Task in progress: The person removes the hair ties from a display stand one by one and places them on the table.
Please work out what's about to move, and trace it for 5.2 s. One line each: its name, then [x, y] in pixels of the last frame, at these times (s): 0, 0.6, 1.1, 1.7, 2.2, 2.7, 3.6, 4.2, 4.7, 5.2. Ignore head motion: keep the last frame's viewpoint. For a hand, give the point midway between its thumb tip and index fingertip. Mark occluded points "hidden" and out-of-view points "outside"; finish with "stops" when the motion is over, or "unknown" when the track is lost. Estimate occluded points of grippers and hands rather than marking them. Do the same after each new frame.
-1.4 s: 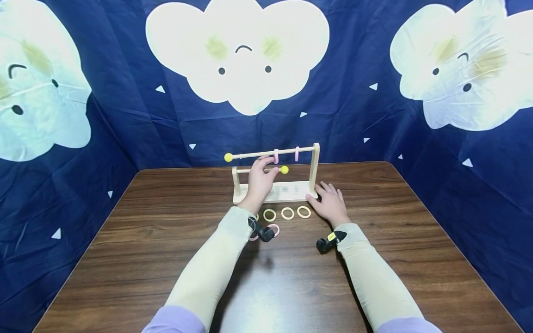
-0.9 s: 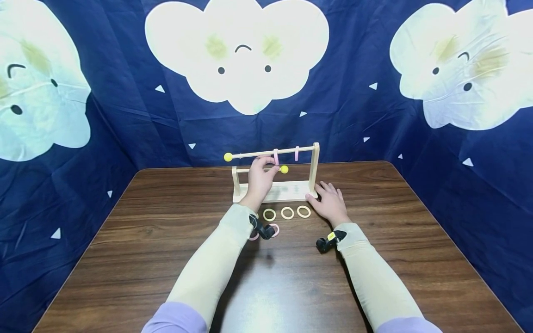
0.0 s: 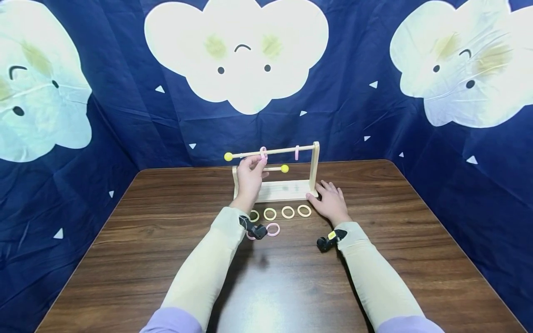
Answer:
pink hair tie: [263, 154] [249, 155] [237, 157] [229, 157] [222, 160] [226, 172] [252, 198] [272, 205] [286, 214] [291, 224]
left hand: [259, 158] [244, 159] [232, 161] [221, 162] [215, 165] [219, 178] [248, 201] [264, 212] [275, 222] [280, 229]

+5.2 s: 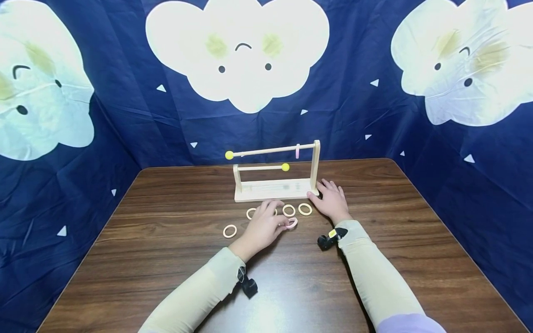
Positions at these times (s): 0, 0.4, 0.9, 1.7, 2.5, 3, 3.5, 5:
pink hair tie: [297, 151] [297, 151] [297, 151] [297, 151] [297, 151] [299, 152] [294, 151] [257, 153]
left hand: [281, 227] [282, 230] [282, 231] [283, 175] [290, 158] [294, 157] [288, 156] [253, 156]

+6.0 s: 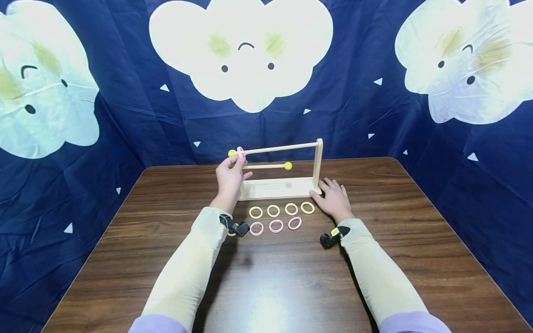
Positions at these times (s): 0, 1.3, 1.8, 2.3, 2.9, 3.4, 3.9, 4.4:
pink hair tie: [241, 154] [228, 154] [222, 149] [230, 154] [250, 169] [273, 188] [295, 202] [307, 212]
left hand: [236, 156] [218, 155] [217, 153] [225, 160] [248, 176] [269, 193] [289, 207] [300, 218]

